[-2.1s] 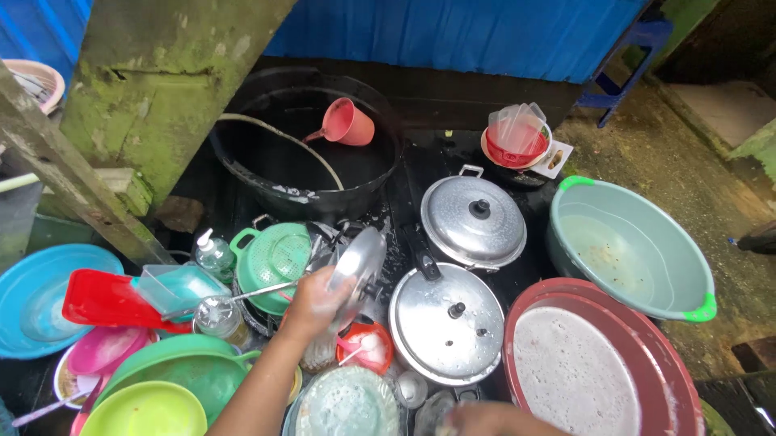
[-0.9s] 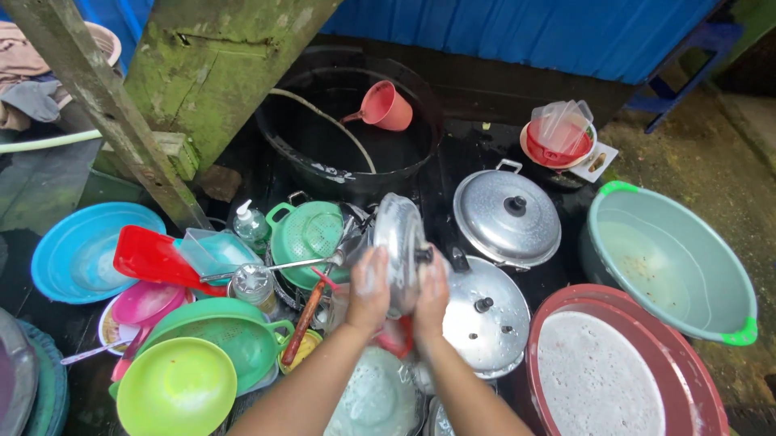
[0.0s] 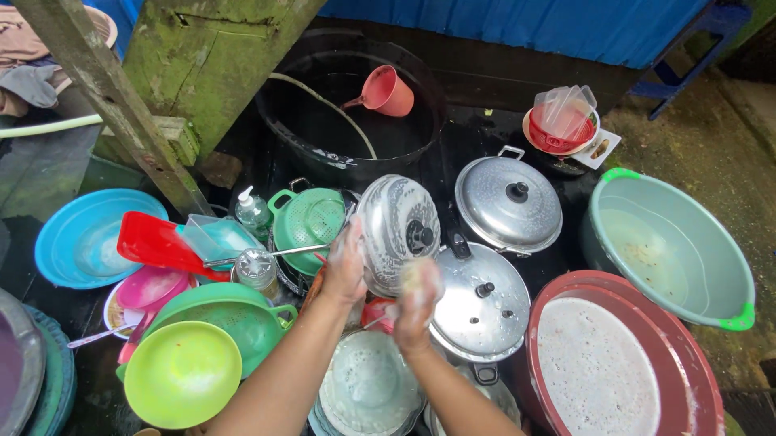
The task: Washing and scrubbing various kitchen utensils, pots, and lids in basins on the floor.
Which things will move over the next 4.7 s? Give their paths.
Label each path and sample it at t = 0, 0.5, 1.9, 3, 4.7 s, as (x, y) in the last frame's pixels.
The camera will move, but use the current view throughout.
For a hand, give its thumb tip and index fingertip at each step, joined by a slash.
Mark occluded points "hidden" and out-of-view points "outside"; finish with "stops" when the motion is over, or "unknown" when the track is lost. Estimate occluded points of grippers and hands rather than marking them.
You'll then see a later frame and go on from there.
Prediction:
small aluminium lid with black knob: (398, 234) (388, 255) (449, 270) (463, 305) (340, 209)
beige scrubbing sponge: (412, 279) (400, 219) (443, 307) (447, 267) (463, 407)
green dish soap pump bottle: (253, 211) (253, 211) (253, 211) (253, 211) (271, 209)
left hand: (351, 220)/(372, 213) (369, 247)/(370, 236) (425, 311)/(436, 294) (439, 330)/(436, 300) (249, 196)/(247, 195)
right hand: (409, 291)/(423, 267) (404, 229)/(395, 201) (460, 317)/(447, 294) (449, 266)/(450, 258) unknown

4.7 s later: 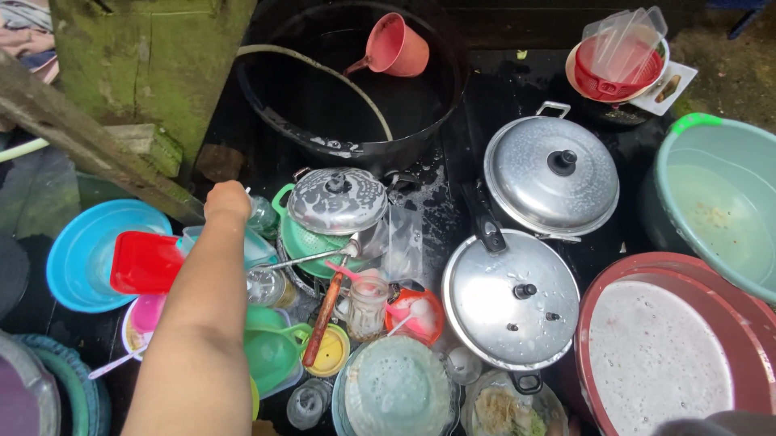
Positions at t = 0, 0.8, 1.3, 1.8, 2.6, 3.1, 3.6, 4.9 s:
beige scrubbing sponge: (496, 407) (496, 407) (496, 407) (496, 407) (520, 432) (462, 383) (461, 394) (458, 391)
green dish soap pump bottle: (258, 212) (240, 183) (384, 309) (410, 396) (386, 376) (383, 380) (384, 378) (382, 367)
clear bowl with suds and scourer: (514, 407) (514, 407) (514, 418) (507, 408) outside (467, 384) (466, 395) (465, 389)
left hand: (239, 196)/(238, 194) (222, 159)/(214, 154) (373, 304)/(366, 280) (399, 401)/(409, 377) (380, 372)/(378, 361) (385, 369)/(376, 361) (385, 361)/(379, 360) (388, 356)/(378, 342)

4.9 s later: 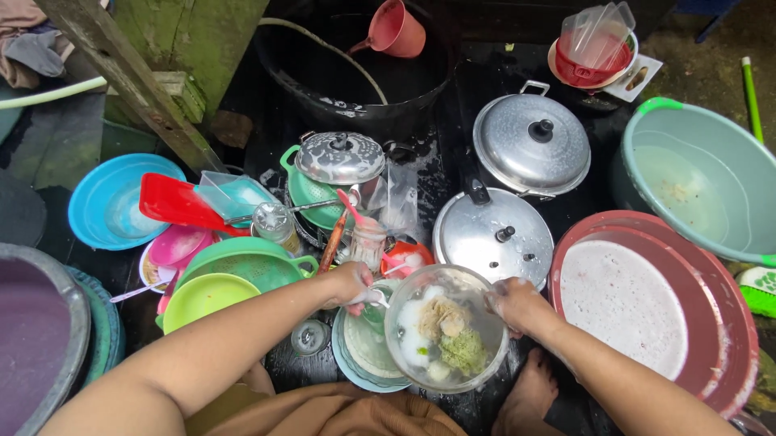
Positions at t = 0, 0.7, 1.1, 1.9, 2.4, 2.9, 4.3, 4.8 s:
clear bowl with suds and scourer: (446, 328) (445, 332) (446, 338) (446, 335) (447, 337) (447, 337) (438, 344) (437, 342)
right hand: (487, 295)/(493, 307) (487, 303)/(490, 312) (487, 308)/(491, 312) (487, 307)/(498, 302) (486, 306)/(497, 306) (488, 306)/(497, 307) (482, 310)/(484, 313) (481, 314)/(484, 318)

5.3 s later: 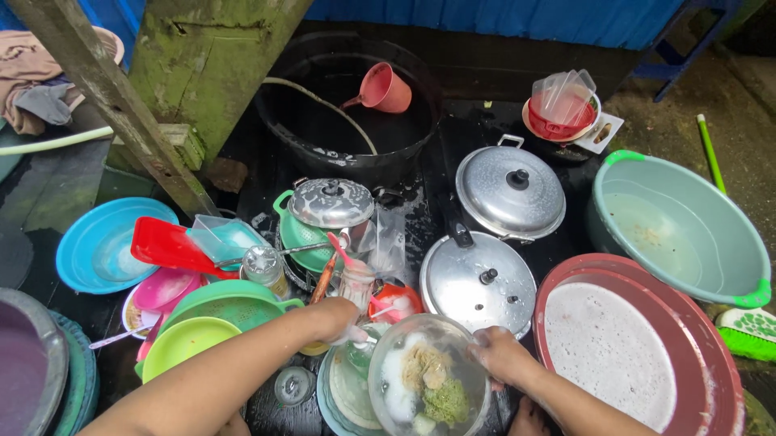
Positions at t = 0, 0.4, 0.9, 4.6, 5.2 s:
beige scrubbing sponge: (426, 367) (425, 370) (427, 371) (459, 406) (459, 406)
clear bowl with suds and scourer: (428, 378) (429, 380) (429, 385) (473, 404) (473, 404)
left hand: (363, 341)/(351, 326) (365, 342)/(349, 329) (366, 344)/(348, 331) (139, 350)/(102, 333) (427, 240)/(436, 230)
right hand: (469, 345)/(473, 345) (469, 348)/(477, 346) (468, 353)/(474, 349) (435, 247)/(438, 223) (527, 359)/(537, 367)

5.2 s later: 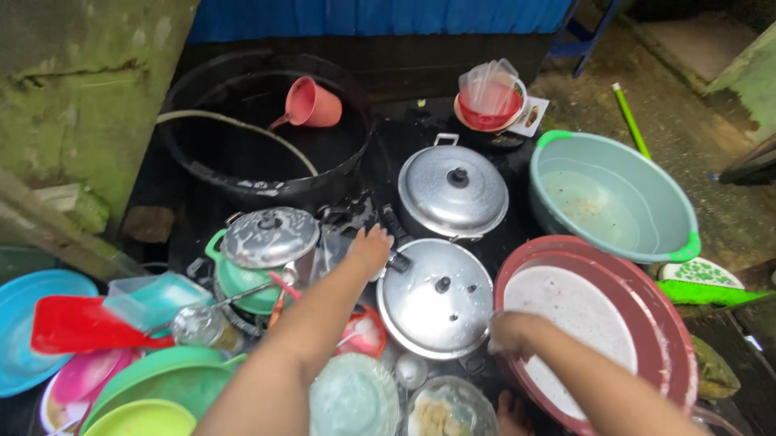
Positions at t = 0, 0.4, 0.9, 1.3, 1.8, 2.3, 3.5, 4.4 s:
pressure cooker lid with black handle: (435, 298) (433, 300) (433, 299) (432, 299) (437, 287) (430, 285) (431, 277) (390, 195)
left hand: (378, 252)/(386, 239) (378, 247)/(381, 243) (372, 245)/(375, 238) (370, 241)/(371, 239) (366, 241)/(366, 238) (352, 249)/(355, 245) (344, 262)/(350, 250) (377, 290)/(360, 304)
right hand: (498, 352)/(509, 357) (484, 348)/(495, 338) (480, 334)/(480, 329) (480, 330)/(479, 326) (492, 306)/(478, 316) (492, 311)/(476, 311) (481, 318)/(480, 300) outside/(423, 429)

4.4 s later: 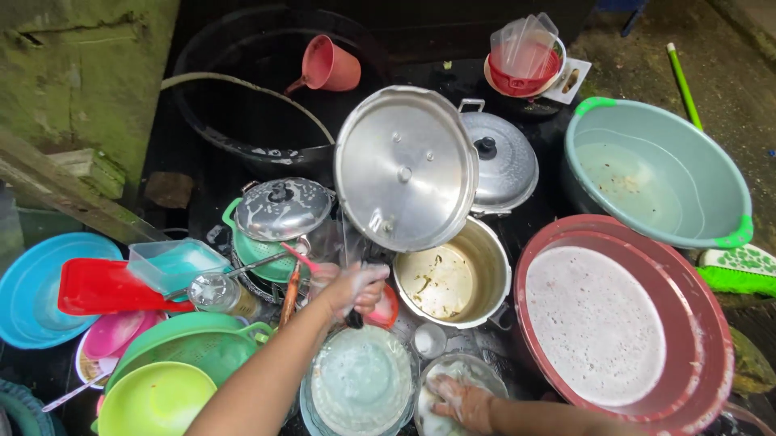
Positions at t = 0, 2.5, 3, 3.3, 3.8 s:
pressure cooker lid with black handle: (405, 170) (454, 273) (454, 273) hidden hidden
pink plastic water dipper: (330, 65) (330, 65) (330, 65) (330, 65) (342, 96)
left hand: (385, 270)/(367, 283) (378, 270)/(360, 283) (281, 137)/(270, 149) stops

